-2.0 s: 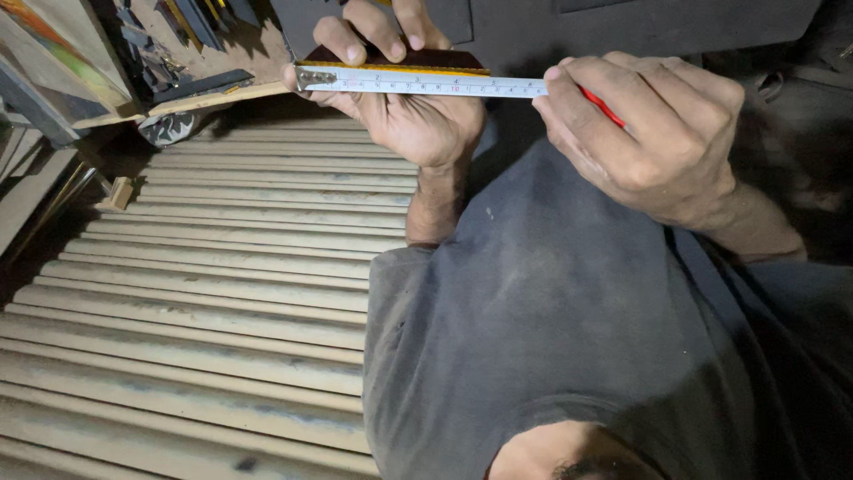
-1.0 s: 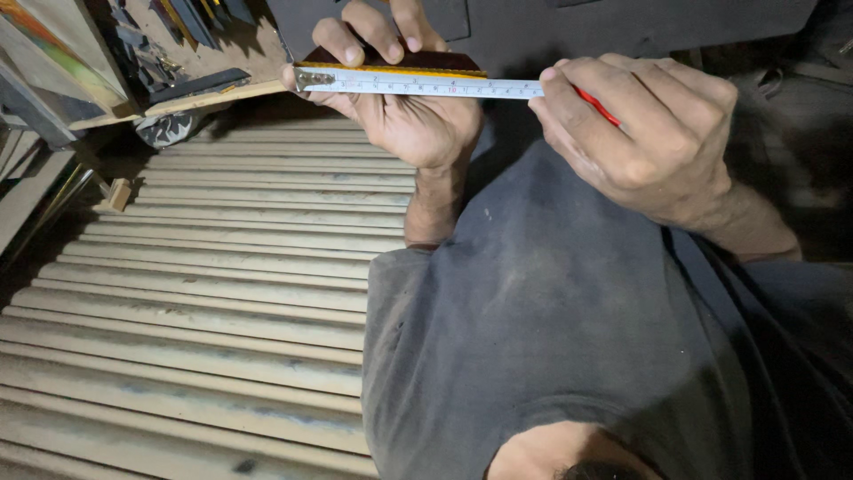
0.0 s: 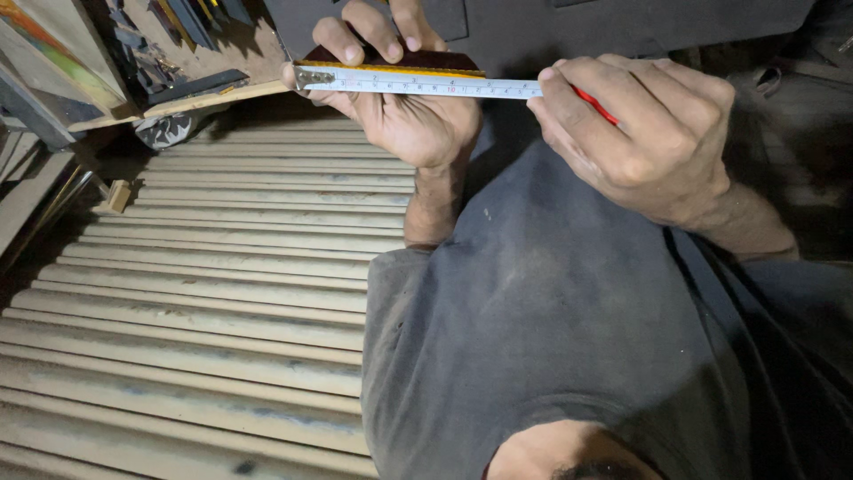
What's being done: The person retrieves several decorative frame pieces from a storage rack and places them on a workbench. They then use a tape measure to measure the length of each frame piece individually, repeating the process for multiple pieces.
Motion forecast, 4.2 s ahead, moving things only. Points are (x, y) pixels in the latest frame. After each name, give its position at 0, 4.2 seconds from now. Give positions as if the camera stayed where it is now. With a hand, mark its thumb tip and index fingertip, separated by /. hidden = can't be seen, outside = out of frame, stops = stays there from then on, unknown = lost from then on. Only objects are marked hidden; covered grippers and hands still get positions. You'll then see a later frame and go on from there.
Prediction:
red tape measure: (596, 105) (583, 42)
left hand: (329, 77)/(307, 74) outside
right hand: (535, 80)/(545, 67) outside

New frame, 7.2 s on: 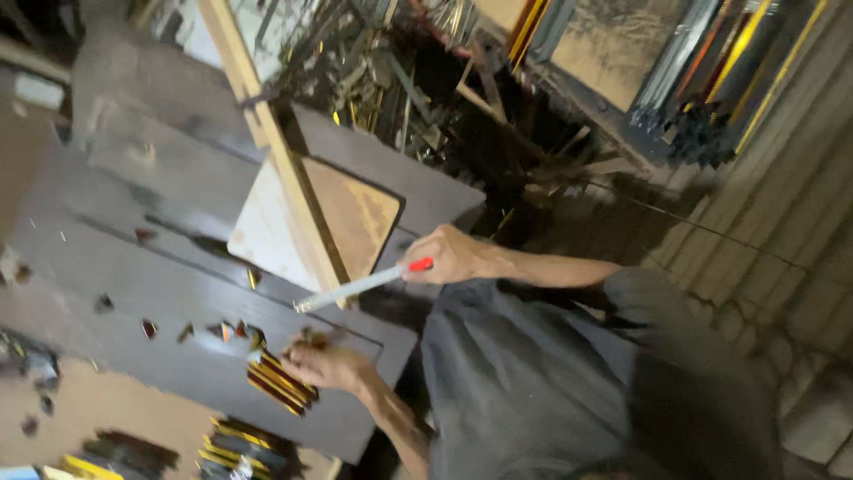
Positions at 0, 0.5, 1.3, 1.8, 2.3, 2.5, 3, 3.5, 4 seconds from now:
red tape measure: (420, 265) (426, 283) (423, 295) (431, 291) stops
dark frame piece with gold edge: (307, 343) (337, 324) (339, 344) (343, 358) (346, 370) stops
left hand: (300, 344)/(293, 341) (332, 340)/(303, 348) (332, 353)/(305, 391) (332, 369)/(303, 405) (340, 384)/(308, 420) stops
right hand: (408, 279)/(405, 268) (410, 283)/(402, 276) (402, 296)/(394, 292) (403, 302)/(393, 300) (403, 314)/(394, 304) (403, 312)/(395, 304) (398, 308)/(391, 306) stops

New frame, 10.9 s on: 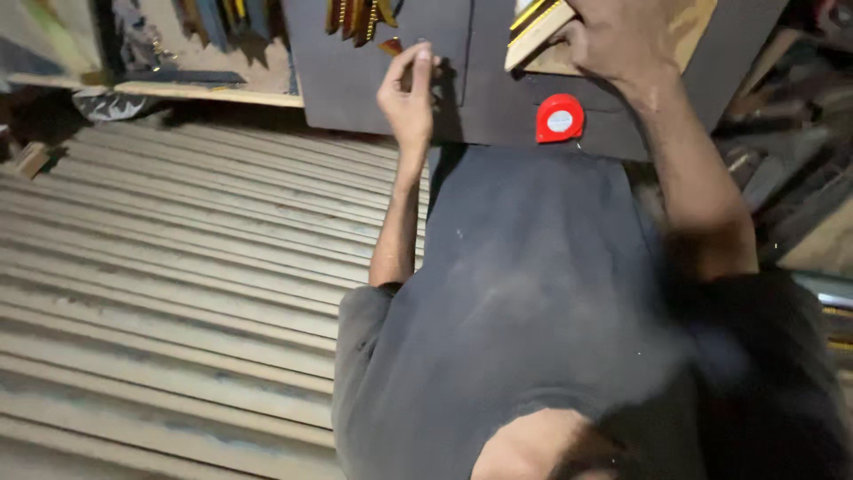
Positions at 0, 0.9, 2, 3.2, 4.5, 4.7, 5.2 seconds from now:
red tape measure: (560, 120) (563, 97) (587, 162) (608, 185) (608, 198) stops
dark frame piece with gold edge: hidden (437, 26) (417, 55) (432, 109) (419, 118) stops
wooden cutting sled with diagonal fence: (613, 27) outside outside hidden hidden hidden hidden
left hand: (424, 54)/(426, 43) (446, 15)/(456, 17) (400, 66)/(396, 52) (423, 102)/(346, 95) (409, 111)/(339, 106) (408, 110)/(342, 107) (409, 112)/(346, 106)
right hand: (578, 28)/(569, 2) (559, 114)/(549, 81) (558, 152)/(564, 136) (574, 175)/(583, 163) stops

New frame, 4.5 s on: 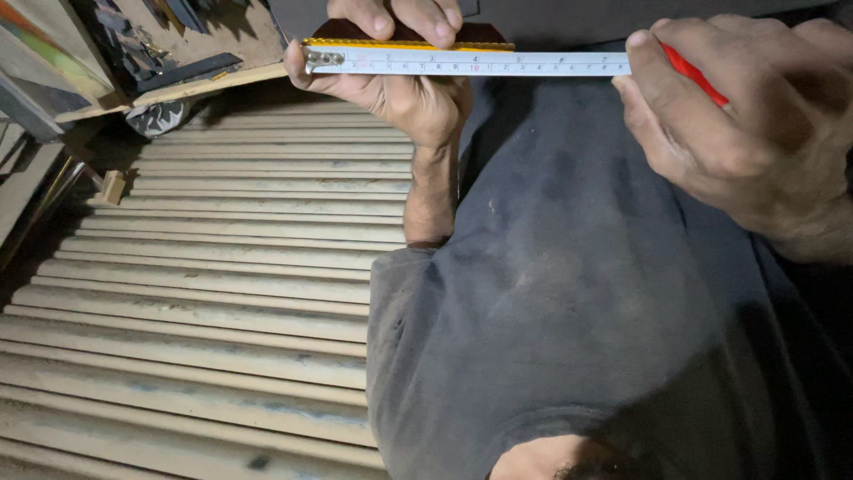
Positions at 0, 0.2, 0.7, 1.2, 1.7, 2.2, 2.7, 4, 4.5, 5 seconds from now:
red tape measure: (694, 76) (693, 73) (693, 72) (694, 75) (695, 74) (694, 72) (625, 25) (586, 9) stops
left hand: (395, 31)/(307, 50) (393, 29)/(311, 51) (394, 32)/(316, 48) (395, 28)/(308, 49) (394, 30)/(310, 50) (392, 30)/(310, 46) outside unknown
right hand: (639, 64)/(643, 46) (636, 70)/(644, 43) (632, 65)/(640, 39) (632, 69)/(641, 46) (639, 72)/(647, 46) (647, 77)/(650, 46) (567, 56)/outside unknown

